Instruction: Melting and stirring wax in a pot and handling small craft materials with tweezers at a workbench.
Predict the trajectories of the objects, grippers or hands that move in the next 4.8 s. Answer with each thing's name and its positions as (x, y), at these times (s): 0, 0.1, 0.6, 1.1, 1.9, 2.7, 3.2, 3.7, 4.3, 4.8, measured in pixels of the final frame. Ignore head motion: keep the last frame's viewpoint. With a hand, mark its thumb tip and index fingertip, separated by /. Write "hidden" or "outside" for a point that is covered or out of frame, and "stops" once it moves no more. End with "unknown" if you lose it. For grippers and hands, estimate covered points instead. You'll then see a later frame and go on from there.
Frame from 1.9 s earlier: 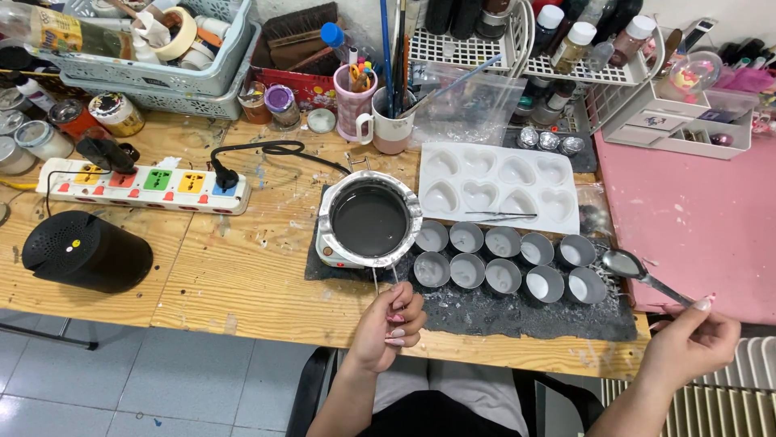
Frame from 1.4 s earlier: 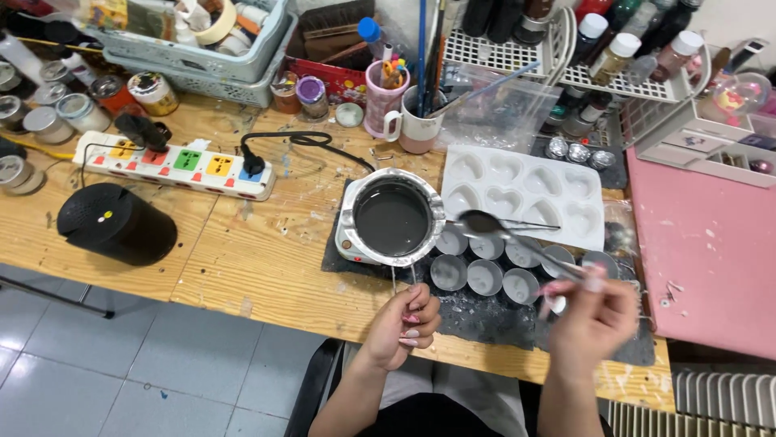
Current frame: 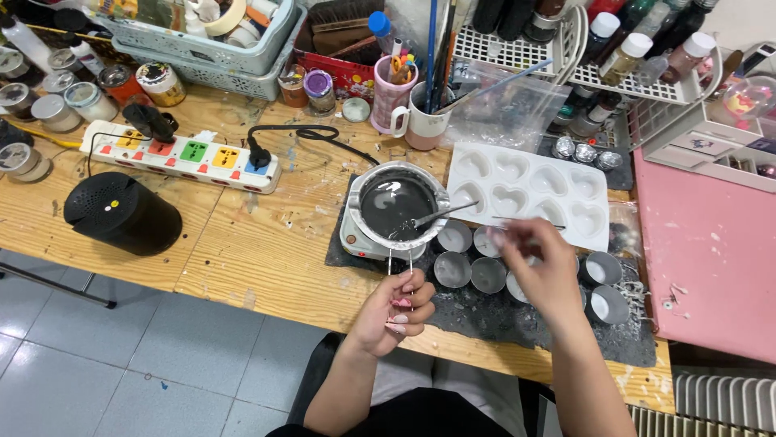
small metal tealight cup: (487, 274) (487, 274) (491, 270) (404, 208) (379, 218) stops
metal tweezers: (530, 222) (530, 222) (530, 222) (530, 222) (530, 222) (554, 223) (727, 292) (698, 344) (626, 269) (708, 288)
right hand: (500, 237)/(504, 219) (489, 274)/(499, 258) (497, 290)/(499, 285) (412, 234)/(409, 226) (540, 236)/(538, 210) (553, 234)/(554, 223) (706, 322)/(703, 308) (690, 351)/(685, 342) (589, 269)/(594, 254) (688, 283)/(702, 268)

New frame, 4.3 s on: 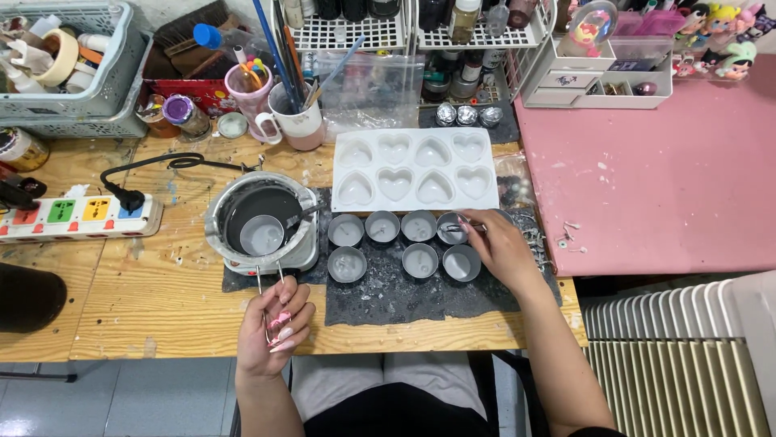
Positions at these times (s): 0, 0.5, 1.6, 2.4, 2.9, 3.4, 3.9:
metal tweezers: (467, 226) (544, 223) (558, 263) (557, 266) (579, 274) (589, 276) (581, 264)
right hand: (465, 230)/(464, 214) (553, 219)/(561, 201) (556, 268)/(561, 252) (557, 274)/(562, 258) (584, 287)/(589, 274) (597, 285)/(601, 275) (595, 279)/(600, 271)

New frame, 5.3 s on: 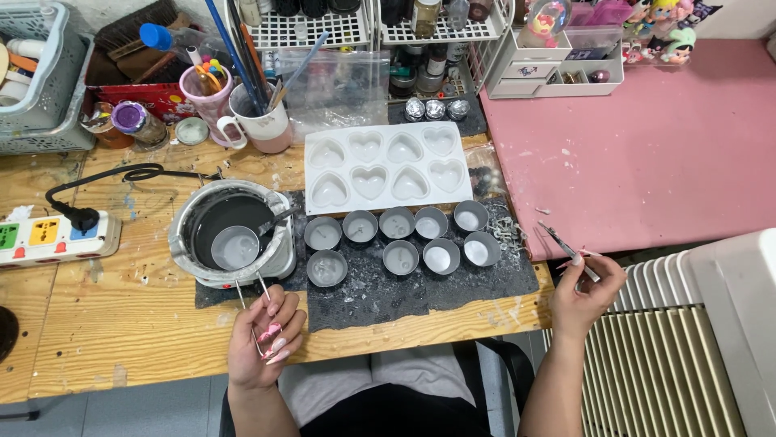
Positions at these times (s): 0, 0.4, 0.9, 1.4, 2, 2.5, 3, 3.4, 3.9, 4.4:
metal tweezers: (567, 250) (567, 251) (568, 245) (582, 249) (575, 256) (557, 248) (567, 252) (544, 232) (531, 221) (528, 219)
right hand: (578, 258)/(595, 258) (583, 259)/(583, 253) (584, 245)/(590, 240) (596, 251)/(607, 246) (590, 260)/(601, 252) (572, 249)/(580, 242) (576, 263)/(581, 254) (552, 241)/(556, 234) (535, 223)/(541, 219) (535, 226)/(545, 214)

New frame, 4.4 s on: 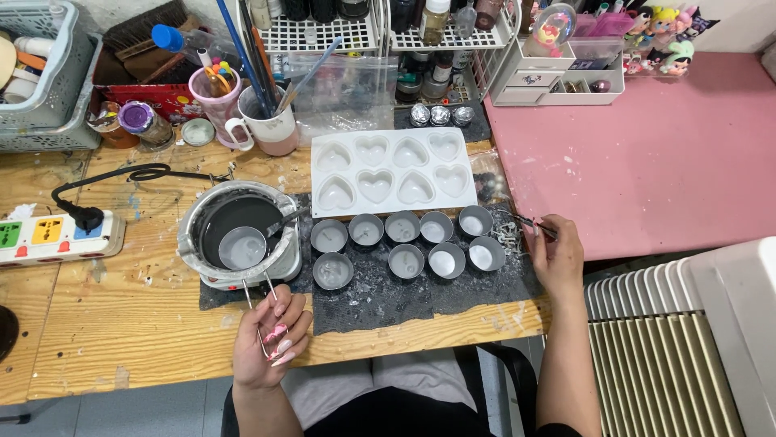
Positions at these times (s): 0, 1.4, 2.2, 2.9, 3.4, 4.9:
metal spoon: (285, 221) (285, 221) (285, 221) (290, 227) (286, 209) (251, 251)
metal tweezers: (531, 223) (566, 258) (475, 227) (463, 249) stops
left hand: (264, 296)/(274, 315) (264, 298)/(274, 315) (266, 296)/(276, 316) (287, 295)/(298, 316) stops
right hand: (538, 230)/(548, 219) (566, 265)/(573, 251) (486, 250)/(495, 234) (307, 219)/(294, 215) (307, 190)/(299, 194) (284, 254)/(275, 249)

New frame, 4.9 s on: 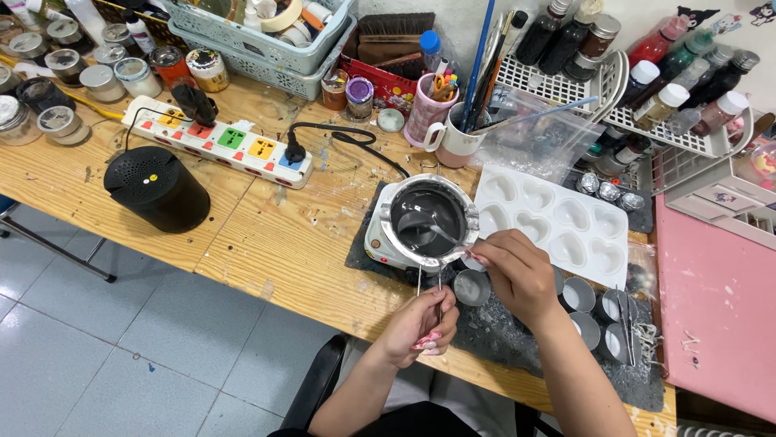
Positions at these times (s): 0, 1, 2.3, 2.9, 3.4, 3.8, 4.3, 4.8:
metal spoon: (447, 238) (479, 218) (472, 227) (456, 238) (477, 232) (473, 234) (457, 248) (471, 235)
right hand: (477, 253)/(478, 246) (518, 246)/(522, 244) (501, 220)/(500, 218) (508, 228)/(488, 234) (539, 235)/(519, 236) (518, 250)/(518, 251) (484, 250)/(484, 245) (502, 232)/(493, 233)

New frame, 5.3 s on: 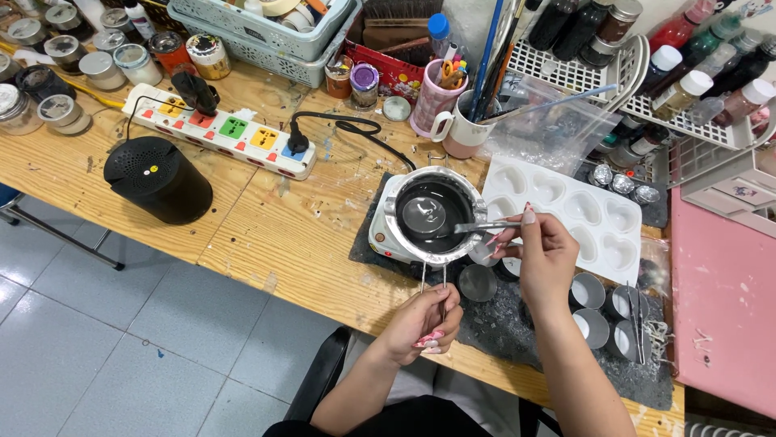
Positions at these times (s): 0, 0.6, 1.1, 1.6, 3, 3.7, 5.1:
metal spoon: (479, 227) (468, 212) (471, 221) (458, 216) (457, 231) (439, 243) (458, 185)
right hand: (529, 213)/(509, 221) (493, 222)/(489, 213) (492, 239)/(492, 229) (473, 227)/(470, 218) (476, 252)/(469, 236) (453, 223)/(457, 233) (459, 184)/(464, 177)

